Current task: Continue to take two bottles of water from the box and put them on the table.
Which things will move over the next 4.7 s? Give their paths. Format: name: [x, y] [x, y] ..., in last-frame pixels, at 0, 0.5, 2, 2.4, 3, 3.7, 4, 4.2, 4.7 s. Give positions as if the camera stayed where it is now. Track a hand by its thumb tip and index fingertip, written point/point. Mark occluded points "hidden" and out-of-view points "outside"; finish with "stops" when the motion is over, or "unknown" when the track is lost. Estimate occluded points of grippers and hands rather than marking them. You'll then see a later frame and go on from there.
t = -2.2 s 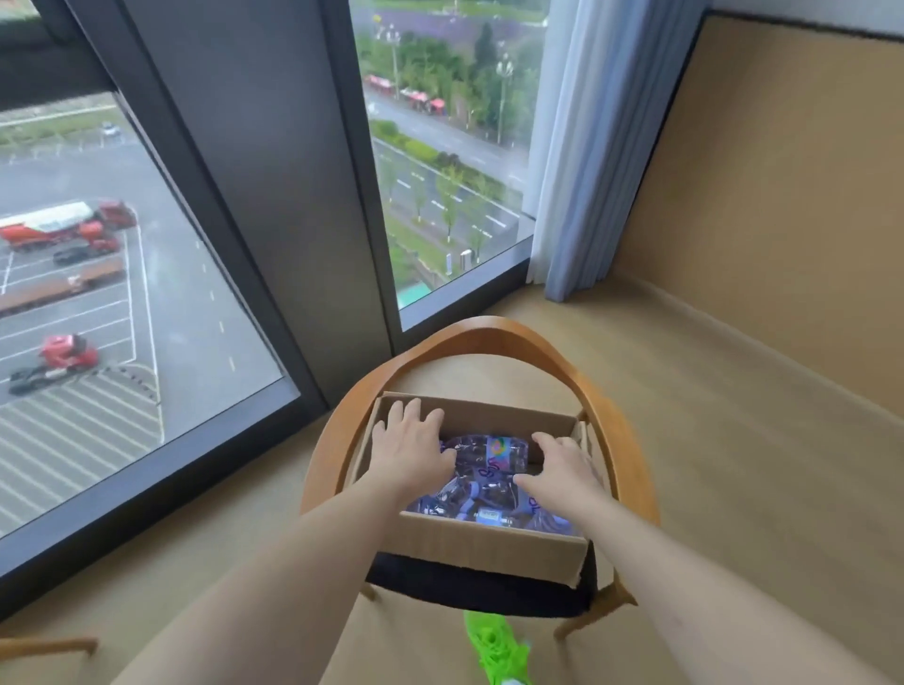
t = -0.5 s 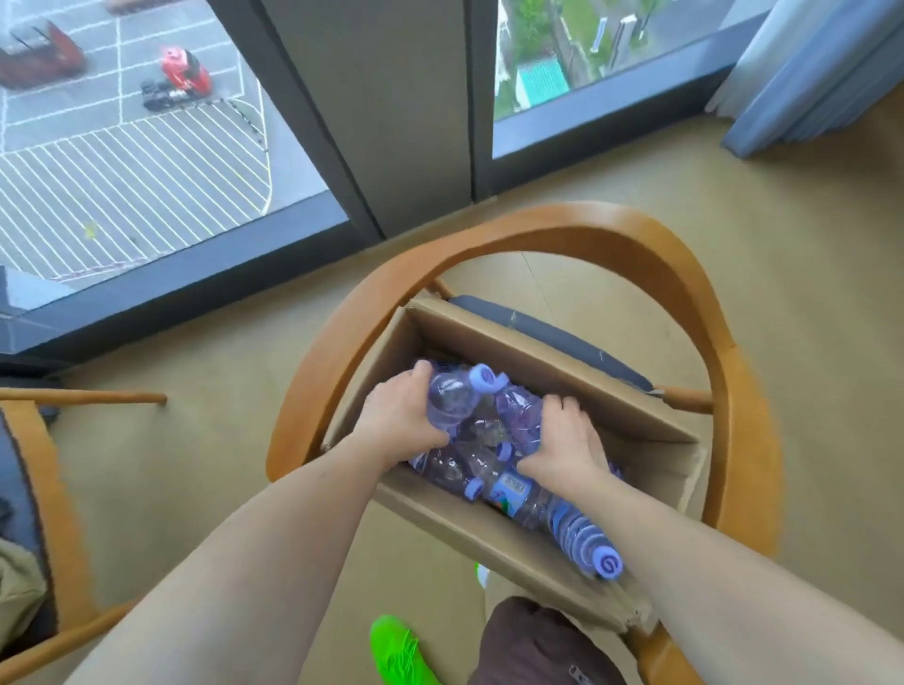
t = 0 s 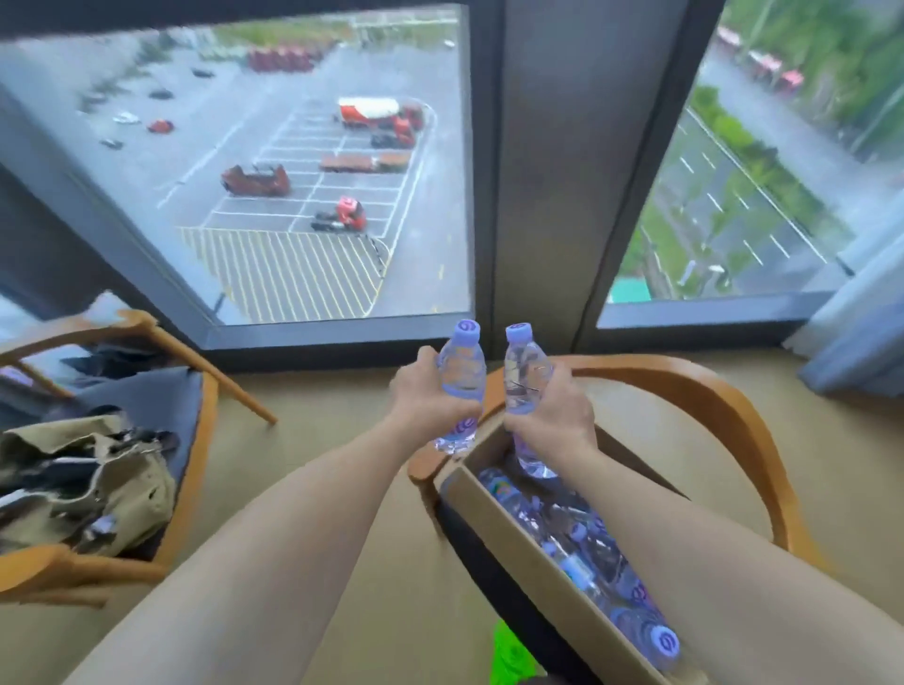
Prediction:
clear water bottle with purple cap: [459, 386] outside hidden hidden hidden hidden hidden hidden hidden
clear water bottle with purple cap: [528, 398] [40, 515] hidden hidden hidden hidden hidden hidden hidden
left hand: [479, 408]/[445, 380] outside unknown
right hand: [503, 417]/[537, 382] outside/[32, 479] unknown

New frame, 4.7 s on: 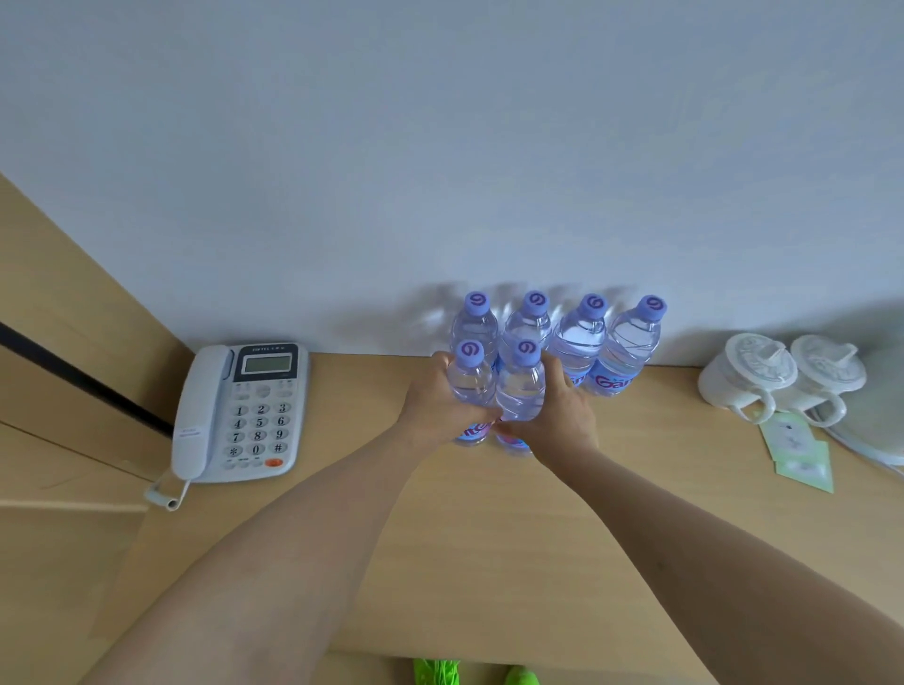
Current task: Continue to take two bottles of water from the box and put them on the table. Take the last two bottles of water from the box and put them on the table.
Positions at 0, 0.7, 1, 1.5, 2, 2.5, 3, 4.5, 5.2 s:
clear water bottle with purple cap: [470, 391] [483, 399] [480, 400] [475, 394] [472, 390] [473, 390] [489, 412] hidden hidden
clear water bottle with purple cap: [520, 394] [534, 406] [533, 402] [526, 394] [525, 389] [526, 391] [535, 398] hidden hidden
left hand: [505, 412]/[469, 375] [518, 392]/[477, 363] [499, 390]/[487, 360] [491, 382]/[481, 357] [488, 380]/[477, 355] [496, 383]/[477, 355] [545, 368]/[514, 313] unknown
right hand: [491, 428]/[527, 359] [521, 428]/[545, 390] [513, 419]/[541, 380] [512, 403]/[543, 370] [519, 399]/[540, 361] [518, 402]/[540, 362] [562, 411]/[590, 353] unknown

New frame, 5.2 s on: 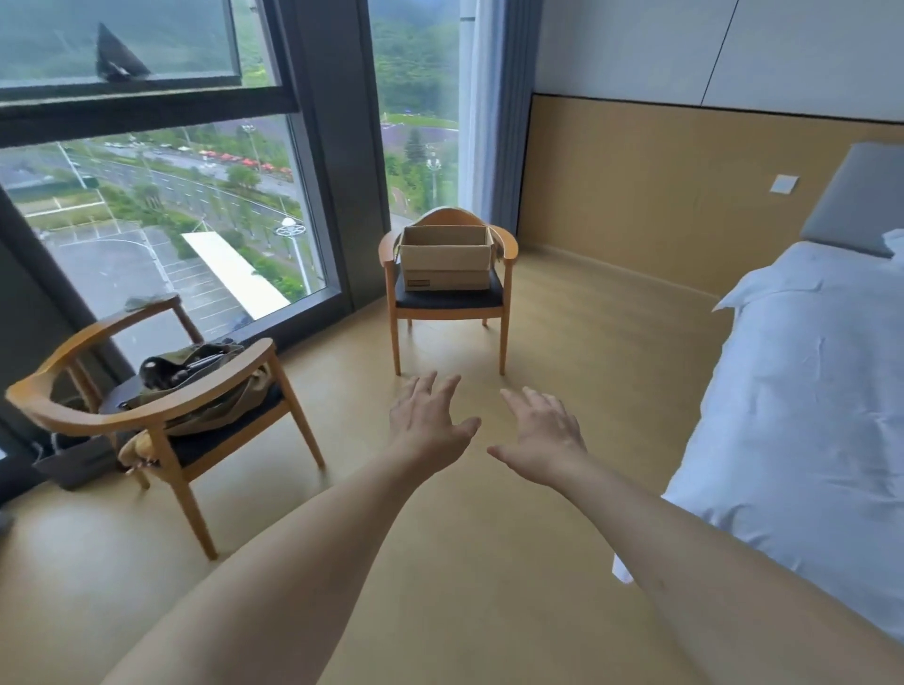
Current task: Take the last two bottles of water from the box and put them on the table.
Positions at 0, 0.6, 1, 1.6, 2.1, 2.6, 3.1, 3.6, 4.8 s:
clear water bottle with purple cap: hidden hidden hidden hidden hidden [429, 256] [427, 272] [427, 269] [414, 214]
clear water bottle with purple cap: hidden hidden hidden hidden hidden [465, 249] [468, 265] [468, 263] [436, 223]
left hand: [477, 414]/[456, 370] [459, 303]/[446, 279] [473, 247]/[461, 233] [452, 215]/[444, 207] [437, 220]/[428, 217] [432, 252]/[429, 252] [432, 269]/[436, 272] [434, 268]/[434, 266] [419, 216]/[410, 215]
right hand: [487, 441]/[506, 385] [471, 306]/[488, 281] [484, 243]/[494, 226] [463, 213]/[472, 204] [454, 221]/[461, 218] [450, 252]/[454, 252] [465, 266]/[460, 264] [465, 266]/[458, 263] [435, 225]/[433, 222]

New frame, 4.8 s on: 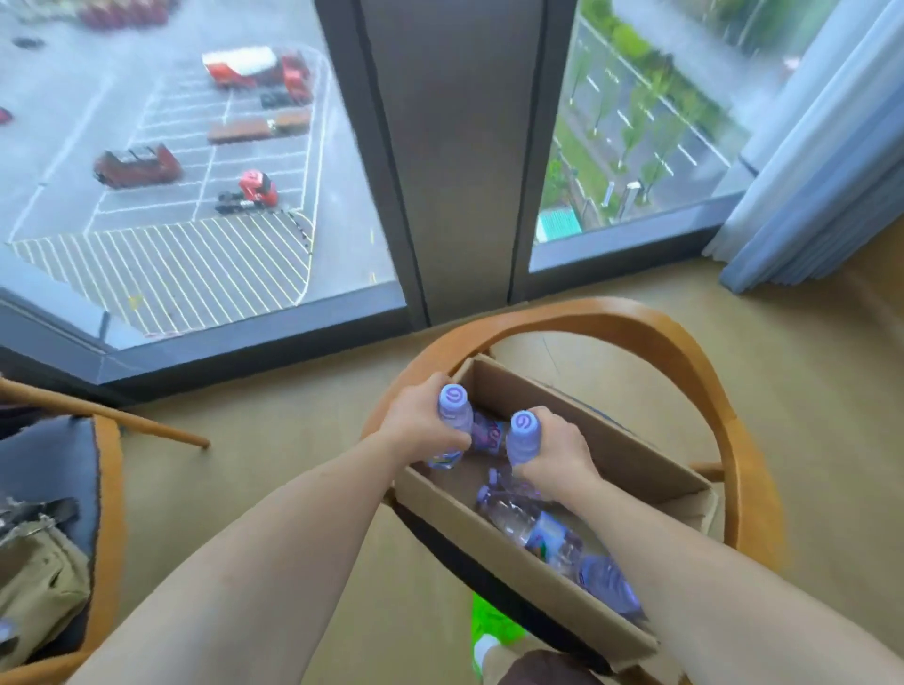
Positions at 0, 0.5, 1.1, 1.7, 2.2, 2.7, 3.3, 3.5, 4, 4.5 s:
clear water bottle with purple cap: [449, 428] [98, 577] hidden hidden hidden hidden hidden hidden hidden hidden
clear water bottle with purple cap: [525, 451] [252, 534] hidden hidden hidden hidden hidden hidden hidden hidden
left hand: [464, 439]/[447, 408] [139, 555]/[115, 523] unknown
right hand: [516, 461]/[522, 431] [251, 542]/[263, 483] unknown

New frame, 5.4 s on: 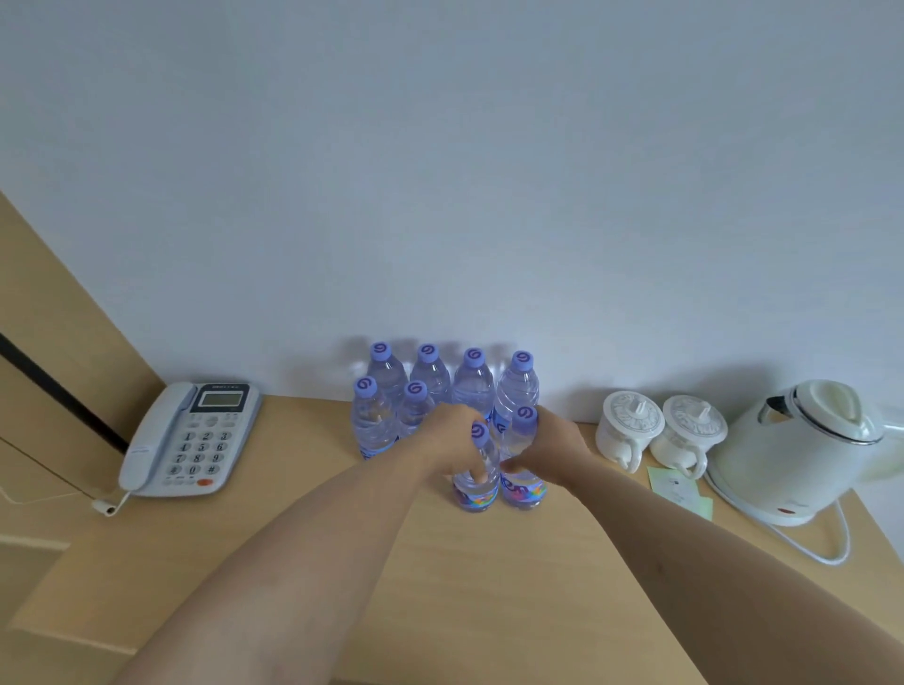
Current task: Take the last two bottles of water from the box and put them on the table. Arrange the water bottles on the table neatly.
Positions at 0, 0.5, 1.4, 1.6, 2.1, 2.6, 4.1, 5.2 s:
clear water bottle with purple cap: [476, 466] [472, 447] [471, 431] [471, 431] [467, 430] [467, 429] hidden hidden
clear water bottle with purple cap: [521, 459] [524, 451] [517, 434] [518, 434] [515, 432] [513, 433] hidden hidden
left hand: [482, 479]/[471, 449] [480, 446]/[479, 403] [495, 410]/[466, 397] [479, 416]/[467, 398] [475, 411]/[458, 399] [465, 410]/[458, 399] unknown
right hand: [497, 466]/[516, 430] [505, 447]/[524, 412] [512, 431]/[522, 402] [505, 429]/[528, 407] [510, 424]/[529, 410] [508, 427]/[523, 406] unknown

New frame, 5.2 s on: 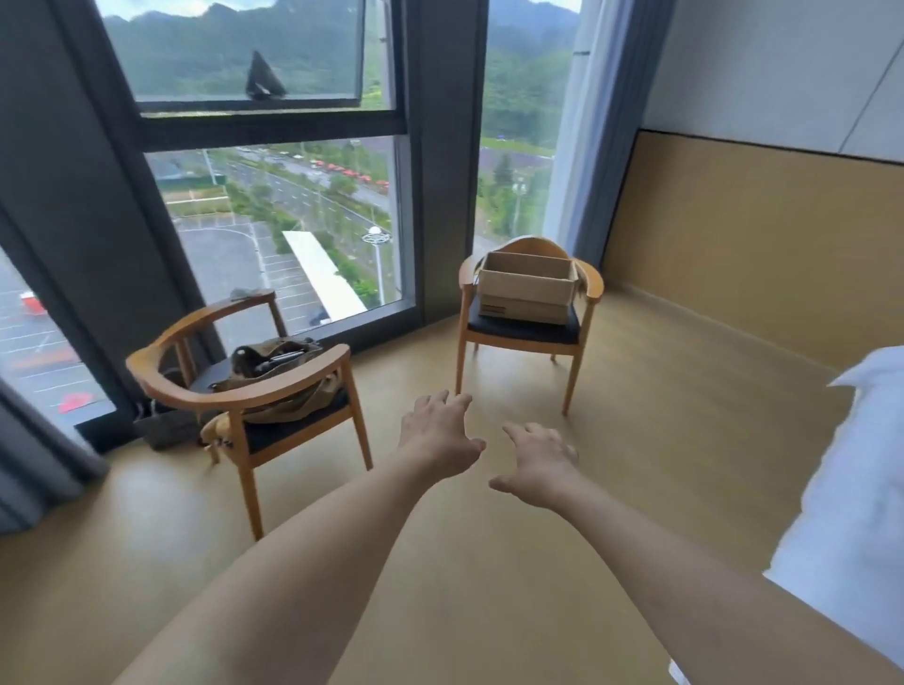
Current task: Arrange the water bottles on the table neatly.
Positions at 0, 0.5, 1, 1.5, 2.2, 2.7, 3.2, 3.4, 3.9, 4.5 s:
clear water bottle with purple cap: hidden hidden hidden [506, 290] [506, 290] [506, 290] [505, 292] [505, 294] [503, 289] [498, 239]
clear water bottle with purple cap: hidden hidden hidden [528, 290] [528, 290] [528, 290] [527, 298] [528, 297] [533, 297] [513, 255]
left hand: [485, 440]/[468, 392] [498, 345]/[492, 318] [528, 274]/[521, 260] [533, 258]/[529, 251] [515, 253]/[509, 251] [506, 280]/[498, 280] [504, 298]/[501, 292] [502, 299]/[501, 292] [506, 293]/[498, 291] [501, 246]/[491, 239]
right hand: [484, 475]/[504, 422] [506, 358]/[530, 334] [533, 280]/[548, 269] [535, 265]/[546, 260] [525, 254]/[533, 255] [518, 283]/[521, 284] [525, 301]/[518, 296] [526, 299]/[520, 297] [531, 297]/[528, 294] [513, 259]/[517, 250]

